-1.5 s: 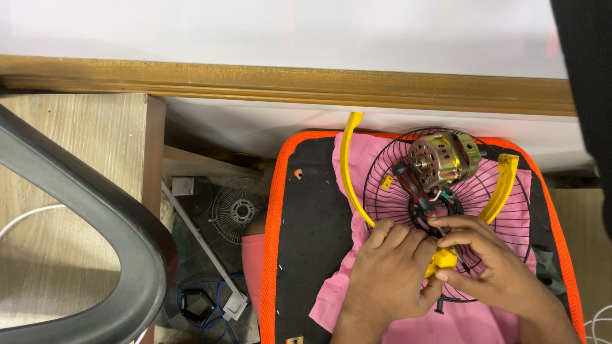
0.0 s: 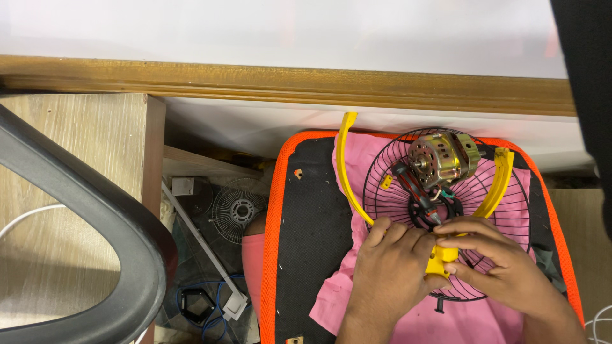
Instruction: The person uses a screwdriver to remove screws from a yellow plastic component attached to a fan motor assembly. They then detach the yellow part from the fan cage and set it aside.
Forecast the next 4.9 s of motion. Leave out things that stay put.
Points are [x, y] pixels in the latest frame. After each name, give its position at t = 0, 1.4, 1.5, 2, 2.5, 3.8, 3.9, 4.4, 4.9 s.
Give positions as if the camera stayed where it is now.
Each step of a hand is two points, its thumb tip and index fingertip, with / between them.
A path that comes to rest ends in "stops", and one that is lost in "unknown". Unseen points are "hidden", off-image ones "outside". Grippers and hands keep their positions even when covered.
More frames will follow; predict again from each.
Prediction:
left hand: [446, 287]/[427, 244] [440, 286]/[426, 243] [439, 286]/[426, 241] [439, 288]/[427, 245] [442, 287]/[427, 244] [434, 285]/[426, 240] [435, 286]/[427, 243] [453, 269]/[428, 238] [446, 265]/[437, 240]
right hand: [449, 271]/[441, 245] [447, 270]/[450, 242] [445, 270]/[450, 244] [448, 269]/[441, 241] [449, 273]/[438, 243] [431, 270]/[437, 235] [439, 259]/[445, 226] [437, 205]/[453, 191] [433, 207]/[441, 192]

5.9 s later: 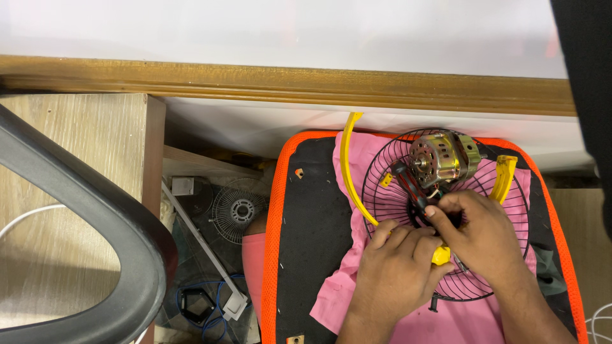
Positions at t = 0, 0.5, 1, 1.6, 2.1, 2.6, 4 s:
yellow curved plastic fan bracket: [442, 254] [444, 254] [446, 249] [445, 245] [443, 245] [446, 243] [447, 229]
red and black screwdriver: [418, 196] [417, 195] [462, 184] [544, 229] [516, 246] [511, 262] [521, 286]
left hand: [455, 269]/[435, 244] [447, 271]/[441, 244] [448, 265]/[440, 240] [451, 256]/[440, 235] [457, 272]/[428, 227] [445, 264]/[432, 233] [441, 247]/[430, 233]
right hand: [430, 212]/[443, 208] [421, 222]/[438, 226] [475, 214]/[456, 218] [509, 246]/[489, 235] [469, 247]/[466, 241] [464, 260]/[462, 252] [465, 282]/[470, 254]

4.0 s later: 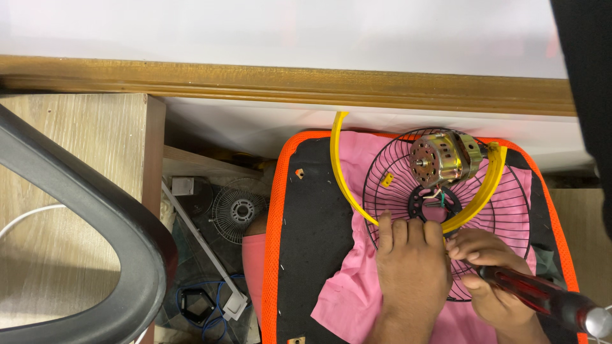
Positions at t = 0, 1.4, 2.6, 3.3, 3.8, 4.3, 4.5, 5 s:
red and black screwdriver: [521, 288] [527, 280] [528, 279] [522, 288] [521, 283] [528, 297] [530, 293] [529, 274]
left hand: [441, 247]/[431, 234] [439, 251]/[435, 235] [441, 251]/[435, 235] [443, 254]/[435, 239] [444, 256]/[436, 239] [445, 265]/[437, 249] [447, 261]/[439, 247] [442, 255]/[433, 241]
right hand: [465, 283]/[471, 255] [489, 276]/[474, 250] [493, 279]/[483, 236] [479, 286]/[466, 250] [481, 280]/[474, 244] [493, 301]/[469, 271] [497, 298]/[474, 259] [498, 281]/[480, 248]

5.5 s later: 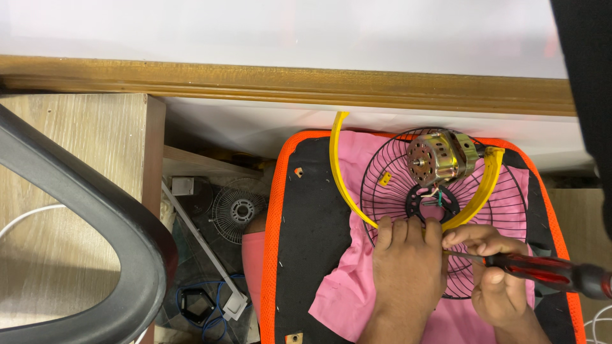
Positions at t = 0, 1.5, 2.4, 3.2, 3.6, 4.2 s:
yellow curved plastic fan bracket: [447, 226] [457, 256] [447, 259] [445, 259] [445, 259] [448, 263]
red and black screwdriver: [528, 268] [571, 283] [489, 247] [471, 238] [466, 233] [478, 225]
left hand: [441, 251]/[429, 229] [447, 284]/[457, 251] [442, 278]/[447, 257] [443, 280]/[442, 256] [443, 280]/[443, 256] [466, 307]/[452, 261]
right hand: [497, 271]/[482, 248] [566, 290]/[546, 273] [460, 246]/[454, 241] [452, 244]/[448, 239] [446, 242]/[451, 240] [457, 236]/[462, 232]

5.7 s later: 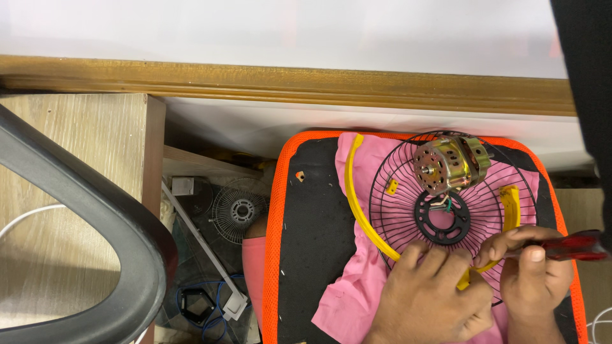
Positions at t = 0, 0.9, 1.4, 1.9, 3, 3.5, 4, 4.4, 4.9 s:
yellow curved plastic fan bracket: [464, 277] [466, 276] [441, 260] [438, 260] [440, 258] [447, 281] [419, 254] [431, 244] [432, 235]
red and black screwdriver: [555, 249] [552, 241] [541, 271] [502, 231] [504, 227] [574, 299] [546, 257] [493, 242] [477, 216]
left hand: [481, 299]/[463, 297] [475, 297]/[475, 276] [447, 278]/[456, 259] [441, 277]/[454, 244] [439, 275]/[452, 240] [453, 295]/[462, 276] [430, 252]/[422, 239] [455, 257]/[430, 221] [447, 264]/[427, 216]
right hand: [535, 251]/[513, 246] [523, 248]/[507, 243] [506, 269]/[492, 253] [460, 244]/[453, 247] [466, 243]/[464, 230] [589, 312]/[566, 300] [524, 245]/[484, 234] [463, 246]/[436, 236] [454, 223]/[424, 224]

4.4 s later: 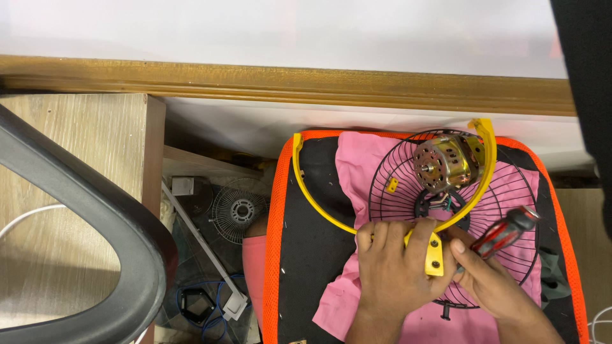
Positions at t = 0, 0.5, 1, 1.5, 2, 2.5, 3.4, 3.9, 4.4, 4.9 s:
yellow curved plastic fan bracket: [430, 243] [431, 233] [412, 228] [418, 236] [421, 233] [425, 239] [438, 241] [456, 242] stops
red and black screwdriver: [491, 241] [476, 215] [455, 211] [453, 216] [456, 213] [460, 217] [478, 218] [495, 216] [487, 217] [485, 217]
left hand: [453, 255]/[429, 219] [446, 262]/[426, 215] [445, 261]/[406, 210] [441, 263]/[414, 223] [445, 259]/[414, 219] [450, 266]/[419, 225] [458, 267]/[426, 223] [461, 280]/[429, 230] [437, 276]/[431, 231] [435, 257]/[428, 251]
right hand: [462, 245]/[435, 235] [453, 221]/[424, 223] [440, 221]/[409, 237] [433, 233]/[411, 233] [439, 226]/[415, 226] [444, 225]/[416, 225] [454, 229]/[429, 227] [481, 225]/[446, 225] stops

